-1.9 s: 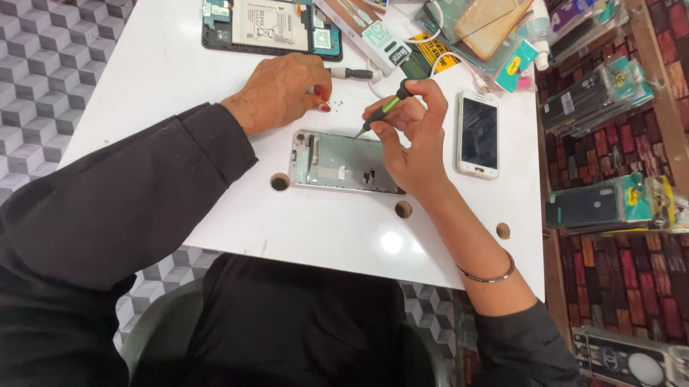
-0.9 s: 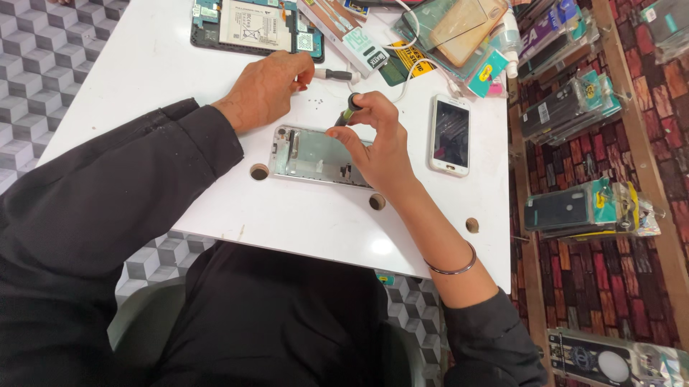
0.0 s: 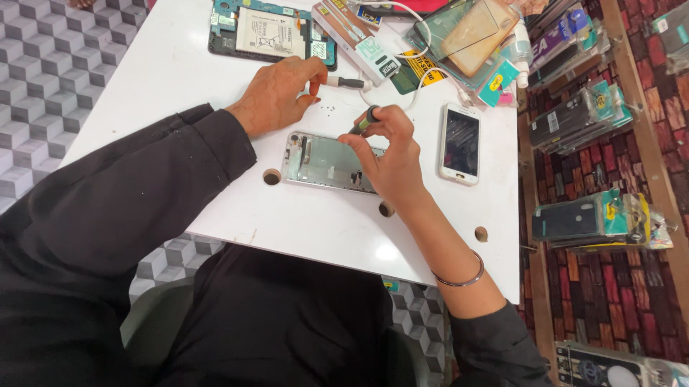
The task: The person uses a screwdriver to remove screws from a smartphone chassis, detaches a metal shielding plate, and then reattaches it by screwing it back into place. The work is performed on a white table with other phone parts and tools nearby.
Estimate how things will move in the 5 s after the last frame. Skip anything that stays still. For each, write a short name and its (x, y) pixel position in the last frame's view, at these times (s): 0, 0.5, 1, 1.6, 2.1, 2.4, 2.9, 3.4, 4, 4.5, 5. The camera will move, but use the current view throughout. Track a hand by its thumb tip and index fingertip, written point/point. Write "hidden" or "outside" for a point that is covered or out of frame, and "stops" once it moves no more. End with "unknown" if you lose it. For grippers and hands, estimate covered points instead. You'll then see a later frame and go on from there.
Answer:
green and black screwdriver: (363, 125) (359, 128) (368, 118) (376, 114) (368, 123) (365, 117) (368, 114) (363, 119) (366, 114) (360, 119) (366, 116)
left hand: (315, 100)/(320, 82) (314, 100)/(319, 91) (314, 108)/(323, 100) (313, 104)/(319, 103) (313, 101)/(317, 96) (323, 100)/(321, 92) (328, 117)/(336, 113) (324, 134)/(344, 125) (332, 136)/(346, 122) (331, 137)/(343, 127) (334, 129)/(346, 119)
right hand: (344, 136)/(379, 107) (346, 138)/(378, 114) (356, 128)/(388, 102) (359, 125)/(398, 97) (357, 132)/(385, 112) (363, 133)/(386, 112) (356, 127)/(388, 99) (351, 131)/(385, 96) (359, 124)/(388, 91) (351, 132)/(376, 107) (363, 123)/(383, 96)

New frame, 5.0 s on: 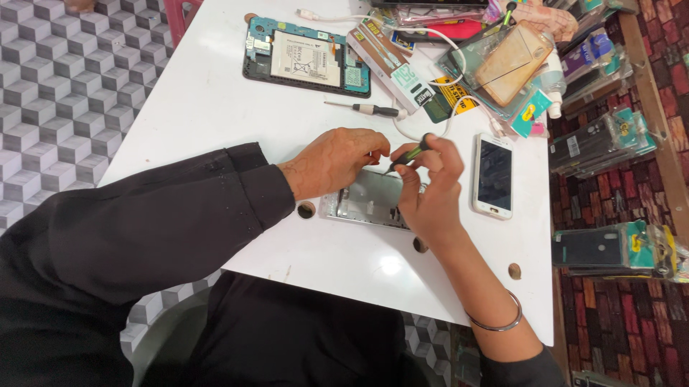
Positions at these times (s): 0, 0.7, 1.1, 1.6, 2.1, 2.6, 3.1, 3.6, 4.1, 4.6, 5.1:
green and black screwdriver: (410, 156) (414, 149) (418, 157) (415, 172) (415, 184) (418, 188) (409, 194) (408, 190) (385, 216) (371, 216) (399, 176)
silver smartphone chassis: (374, 200) (374, 200) (374, 200) (374, 200) (374, 200) (374, 200) (374, 200) (374, 200) (374, 200) (374, 200) (386, 210)
left hand: (370, 161)/(384, 153) (369, 168)/(378, 161) (371, 167)/(383, 158) (387, 177)/(391, 157) (386, 174)/(391, 146) (388, 176)/(386, 155) (387, 172)/(384, 154) (381, 165)/(380, 150) (364, 182)/(365, 157) (351, 195)/(362, 163) (361, 206)/(371, 172)
right hand: (404, 161)/(432, 139) (404, 156)/(440, 134) (395, 167)/(443, 147) (397, 163)/(406, 153) (394, 172)/(392, 163) (397, 174)/(394, 163) (401, 168)/(397, 161) (399, 166)/(395, 160) (384, 211)/(368, 203) (375, 213)/(370, 202) (405, 185)/(393, 168)

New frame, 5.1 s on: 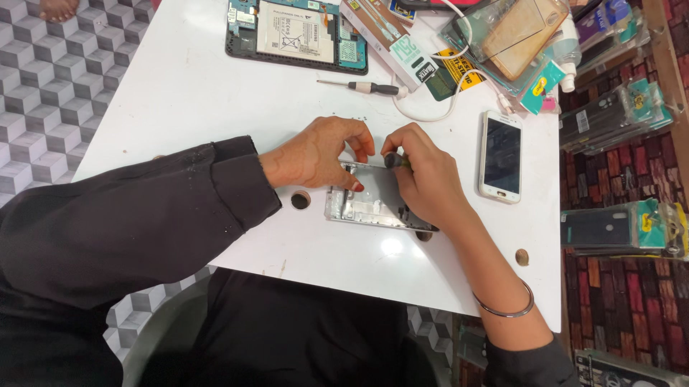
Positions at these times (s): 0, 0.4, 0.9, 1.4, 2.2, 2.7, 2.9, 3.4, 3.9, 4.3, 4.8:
green and black screwdriver: (397, 160) (393, 168) (390, 169) (386, 181) (432, 171) (432, 174) (426, 175) stops
left hand: (357, 193)/(367, 156) (362, 198)/(371, 156) (363, 201)/(373, 149) (364, 203)/(374, 150) (367, 172)/(368, 150) (357, 173)/(368, 147) stops
right hand: (404, 169)/(391, 151) (399, 176)/(382, 162) (391, 177)/(378, 164) (393, 178)/(376, 170) (424, 162)/(407, 144) (427, 171)/(418, 150) (418, 175)/(415, 153) (410, 179)/(407, 156) stops

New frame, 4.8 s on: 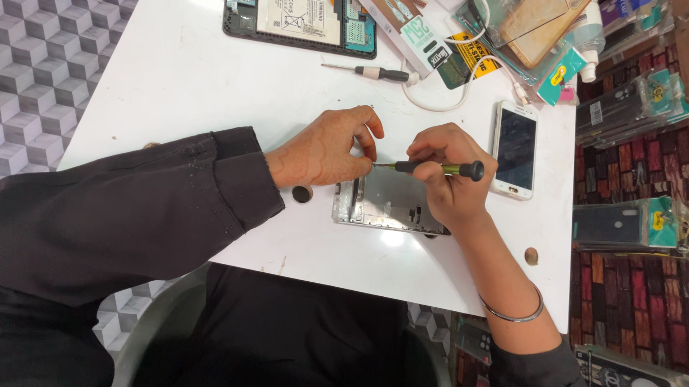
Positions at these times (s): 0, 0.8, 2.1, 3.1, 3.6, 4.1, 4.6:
green and black screwdriver: (433, 168) (434, 169) (482, 141) (479, 108) (470, 105) (503, 123) (443, 109)
silver smartphone chassis: (392, 198) (393, 199) (395, 145) (505, 173) (480, 169) (440, 146) (403, 50)
left hand: (362, 167)/(375, 139) (363, 169)/(374, 140) (379, 145)/(380, 124) (388, 114)/(421, 166) (400, 170)/(414, 164) (399, 210)/(414, 172) (360, 84)/(372, 46)
right hand: (419, 171)/(416, 147) (421, 171)/(417, 151) (490, 152)/(480, 117) (530, 128)/(498, 127) (492, 122)/(477, 120) (498, 105)/(489, 102) (411, 136)/(422, 131)

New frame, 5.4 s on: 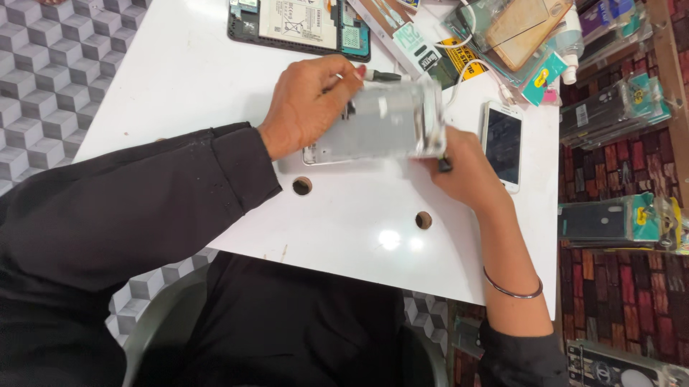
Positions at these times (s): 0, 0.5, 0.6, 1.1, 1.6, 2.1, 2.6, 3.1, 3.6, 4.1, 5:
green and black screwdriver: (442, 159) (474, 113) (472, 112) (456, 119) (420, 156) (425, 160) (425, 150) (423, 147) (421, 145) (421, 146) (420, 151)
silver smartphone chassis: (377, 124) (371, 161) (376, 161) (381, 166) (375, 164) (374, 168) (377, 167) (377, 167) (377, 166) (377, 166) (370, 161)
left hand: (359, 76)/(354, 88) (367, 92)/(362, 122) (371, 90)/(364, 126) (374, 161)/(374, 132) (369, 158)/(368, 126) (373, 162)/(377, 140) (377, 167)/(379, 151) (376, 167)/(378, 152) (375, 168)/(380, 155) (375, 171)/(379, 156) (327, 74)/(332, 66)
right hand: (429, 161)/(424, 144) (434, 125)/(452, 122) (432, 126)/(449, 122) (421, 136)/(440, 136) (423, 187)/(411, 183) (418, 186)/(408, 183) (406, 188)/(406, 177) (402, 191)/(406, 176) stops

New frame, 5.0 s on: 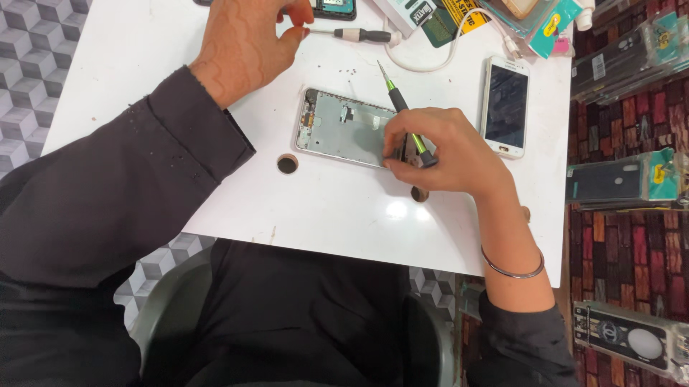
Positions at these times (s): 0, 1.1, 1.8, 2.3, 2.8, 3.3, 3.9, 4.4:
green and black screwdriver: (407, 116) (408, 89) (438, 83) (441, 83) (437, 95) (433, 103) (472, 87) (461, 92)
silver smartphone chassis: (351, 130) (356, 143) (359, 151) stops
left hand: (300, 32)/(304, 21) (331, 72)/(331, 63) (378, 119)/(366, 121) (384, 113)/(366, 122) (380, 118)/(364, 128) (380, 126)/(369, 135) (382, 119)/(378, 111) (384, 122)/(384, 114)
right hand: (390, 165)/(390, 145) (378, 131)/(381, 102) (379, 122)/(400, 106) (379, 116)/(406, 105) (382, 114)/(402, 114) (379, 123)/(396, 126) (405, 102)/(440, 99) (398, 107)/(431, 108)

